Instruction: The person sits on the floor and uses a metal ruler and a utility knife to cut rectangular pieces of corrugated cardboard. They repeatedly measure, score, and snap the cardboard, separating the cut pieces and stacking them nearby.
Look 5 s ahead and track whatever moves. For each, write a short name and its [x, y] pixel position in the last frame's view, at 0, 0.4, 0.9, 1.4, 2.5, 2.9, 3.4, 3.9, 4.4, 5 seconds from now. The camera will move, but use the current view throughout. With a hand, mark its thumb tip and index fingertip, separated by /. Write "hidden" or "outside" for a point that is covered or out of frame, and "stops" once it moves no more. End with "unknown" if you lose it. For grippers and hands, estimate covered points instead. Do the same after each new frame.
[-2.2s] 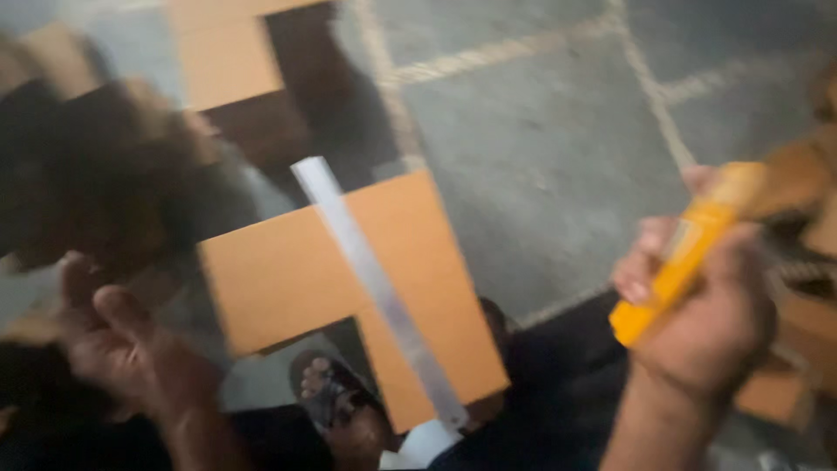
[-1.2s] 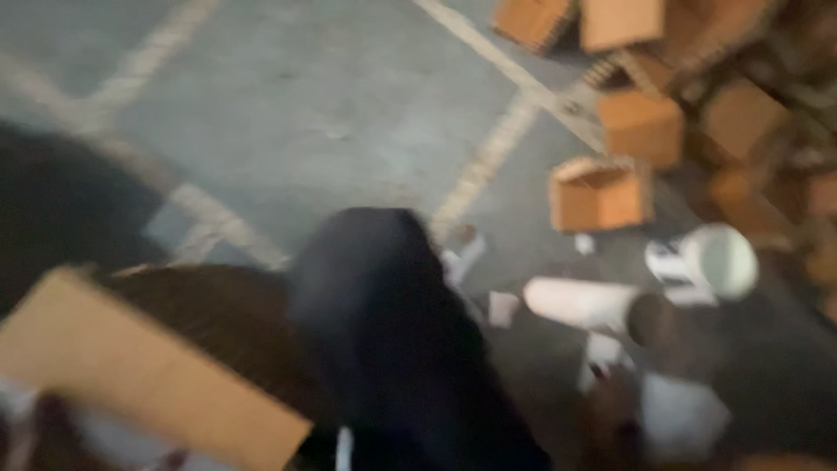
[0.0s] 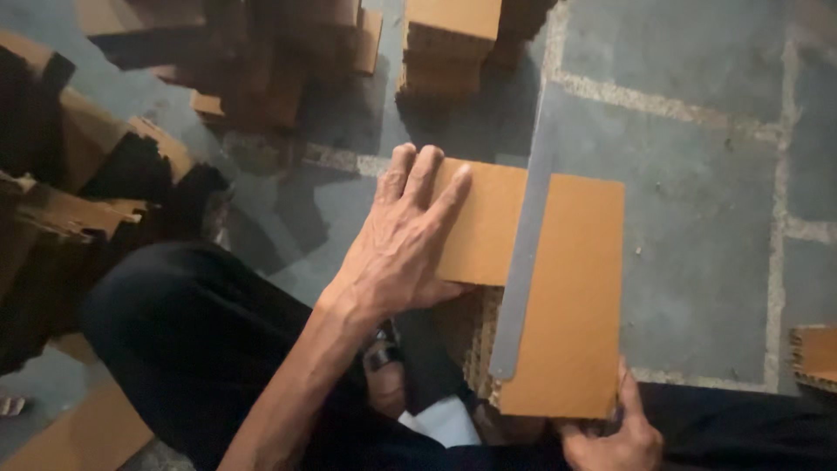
black utility knife with blue end: hidden hidden [549, 418] outside outside outside outside outside outside hidden
metal ruler: [526, 235] [526, 235] [532, 250] [527, 269] [524, 292] [524, 285] [522, 279] [523, 278] [523, 277] [528, 288]
L-shaped cardboard piece: [549, 255] [545, 271] stops
left hand: [453, 293]/[461, 175] [472, 333]/[474, 182] [507, 352]/[510, 211] [517, 368]/[520, 214] [521, 367]/[520, 204] [522, 359]/[516, 201] [524, 354]/[514, 200] [527, 351]/[514, 200] [525, 349]/[513, 201] [520, 358]/[489, 186]
right hand: [548, 407]/[612, 355] [623, 424]/[661, 397] [518, 390]/[538, 346] [530, 463]/[530, 413] [528, 452]/[554, 432] [538, 446]/[547, 426] [535, 438]/[543, 416] [535, 435]/[543, 415] [534, 434]/[541, 413] [538, 443]/[544, 423]

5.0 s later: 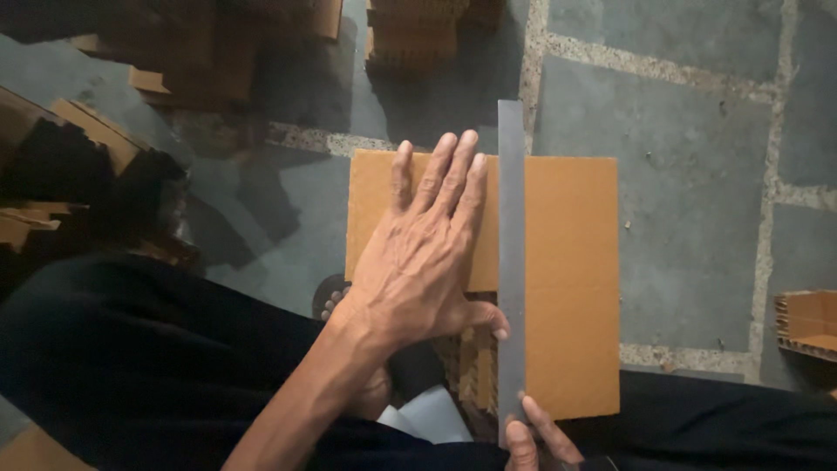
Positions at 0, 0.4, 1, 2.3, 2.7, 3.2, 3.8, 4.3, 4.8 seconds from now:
black utility knife with blue end: hidden hidden hidden [549, 450] [504, 425] hidden hidden hidden [632, 422]
metal ruler: [511, 272] [507, 279] [508, 279] [500, 272] [504, 276] [504, 274] [504, 266] [500, 248] [502, 251]
left hand: [500, 349]/[468, 155] [499, 349]/[506, 186] [499, 350]/[512, 192] [488, 346]/[498, 187] [491, 341]/[497, 181] [490, 343]/[495, 182] [492, 336]/[501, 172] [490, 315]/[494, 156] [493, 319]/[494, 160]
right hand: [520, 426]/[526, 405] [519, 415]/[525, 397] [519, 422]/[525, 404] [511, 417]/[522, 393] [544, 382]/[529, 359] [467, 326]/[455, 315] [456, 327]/[455, 316] [454, 323]/[460, 313] [592, 383]/[602, 363]

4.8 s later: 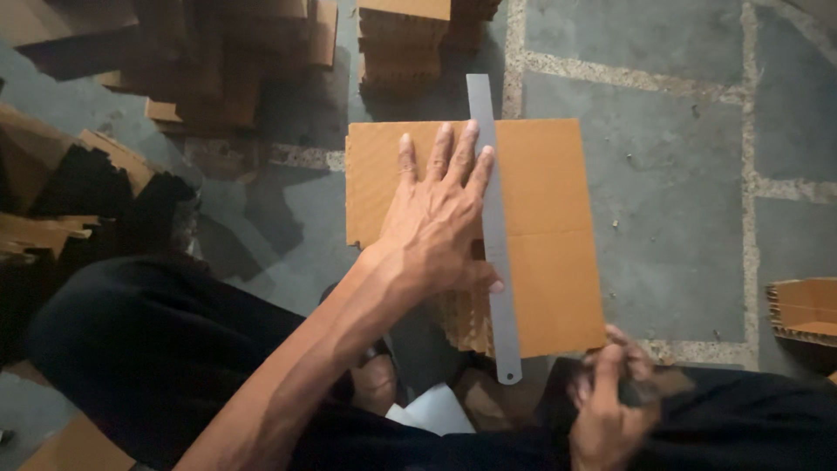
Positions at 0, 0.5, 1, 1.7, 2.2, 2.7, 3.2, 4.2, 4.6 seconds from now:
black utility knife with blue end: [630, 390] [542, 404] [532, 404] hidden hidden [607, 390] [552, 248] [558, 235] [553, 235]
right hand: [590, 356]/[599, 338] [487, 364]/[524, 339] [487, 363]/[517, 343] [487, 368]/[515, 344] [492, 364]/[518, 346] [587, 402]/[579, 350] [535, 234]/[542, 205] [564, 217]/[544, 194] [562, 221]/[532, 210]

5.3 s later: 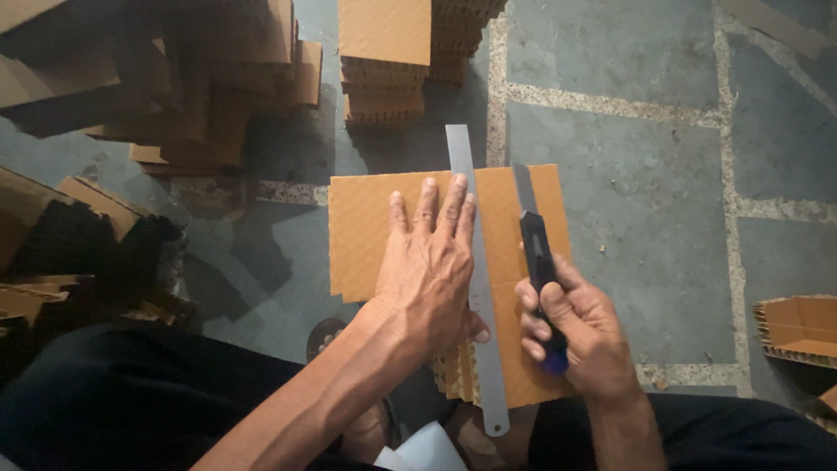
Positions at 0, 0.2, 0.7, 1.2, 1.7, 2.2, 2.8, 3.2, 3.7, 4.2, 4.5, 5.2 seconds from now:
black utility knife with blue end: [541, 272] [537, 272] [544, 272] [540, 275] [529, 269] [493, 228] [501, 225] [500, 222] [498, 262] [528, 445] outside [612, 446]
metal ruler: [479, 280] [478, 281] [477, 279] [478, 279] [478, 285] [467, 284] [462, 275] [460, 274] [459, 281] [471, 291] [473, 301] [513, 303]
left hand: [479, 344]/[462, 193] [479, 345]/[462, 193] [479, 343]/[462, 195] [479, 342]/[462, 193] [476, 340]/[461, 193] [472, 331]/[462, 193] [470, 333]/[463, 194] [471, 332]/[466, 191] [469, 331]/[462, 194] [473, 340]/[461, 192] [472, 337]/[458, 194] [438, 331]/[440, 171]
right hand: [548, 283]/[523, 248] [552, 282]/[520, 253] [549, 268]/[526, 285] [543, 283]/[520, 265] [515, 289]/[528, 224] [493, 239]/[502, 182] [489, 221]/[493, 170] [486, 212]/[490, 166] [492, 266]/[498, 217] [525, 448]/[523, 398] [516, 456]/[532, 430] [554, 418]/[585, 424]

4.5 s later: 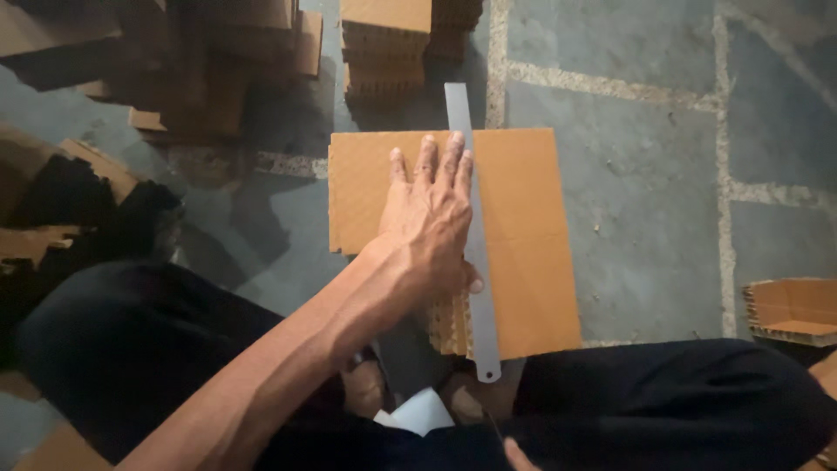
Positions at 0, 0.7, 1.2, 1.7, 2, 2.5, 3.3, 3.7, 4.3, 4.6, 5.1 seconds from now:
black utility knife with blue end: [497, 434] [605, 400] [603, 316] [495, 175] [494, 175] [518, 261] [539, 393] [472, 181] [473, 170] [483, 239] [549, 351]
metal ruler: [476, 233] [514, 244] [508, 223] stops
L-shaped cardboard piece: [494, 220] [494, 220] [494, 220] [494, 220] [494, 220] [494, 220] [494, 220] [494, 220] [494, 220] [494, 220] [475, 215]
left hand: [472, 289]/[461, 149] [439, 283]/[445, 125] [429, 254]/[435, 126] [433, 254]/[433, 126] [431, 257]/[432, 125] [430, 256]/[435, 126] [425, 252]/[425, 123] [428, 253]/[421, 121] [426, 256]/[418, 119] [421, 250]/[418, 118] [430, 270]/[421, 118]
right hand: [512, 408]/[528, 384] [550, 375]/[579, 380] [585, 320]/[594, 288] [488, 169]/[494, 139] [489, 166]/[492, 135] [512, 263]/[504, 234] [533, 399]/[542, 357] [466, 171]/[474, 132] [478, 169]/[470, 145] [478, 232]/[472, 209] [538, 346]/[552, 309]

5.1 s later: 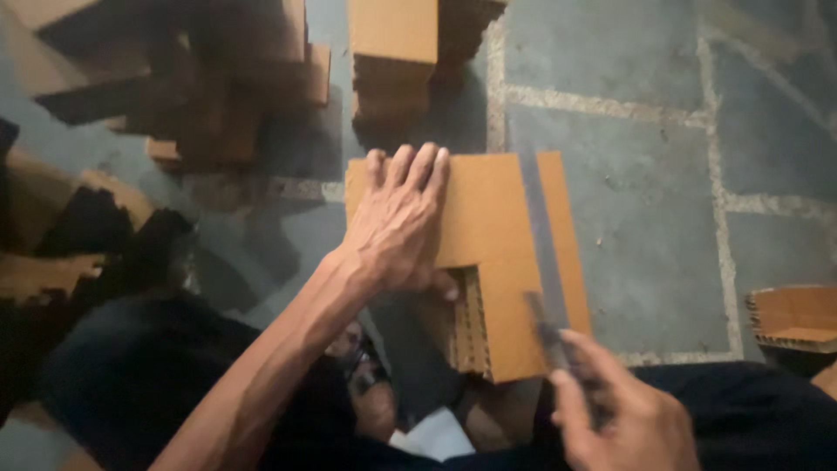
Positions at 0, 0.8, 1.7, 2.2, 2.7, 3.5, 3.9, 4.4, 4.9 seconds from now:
black utility knife with blue end: [570, 373] [608, 372] [532, 200] [525, 190] [584, 374] [566, 305] stops
metal ruler: [543, 249] [556, 250] [536, 153] [536, 153] [536, 153] [534, 244] stops
L-shaped cardboard piece: [490, 239] [484, 210] [489, 227] stops
left hand: [450, 295]/[439, 150] [487, 399]/[410, 285] [519, 387]/[486, 280] [526, 387]/[487, 277] [530, 385]/[486, 279] [522, 266]/[477, 153] [520, 267]/[477, 156] [520, 267]/[504, 168] [513, 267]/[504, 167]
right hand: [560, 368]/[570, 330] [560, 362]/[576, 355] [525, 198]/[535, 170] [527, 195]/[528, 174] [571, 363]/[575, 323] [537, 302]/[549, 288] stops

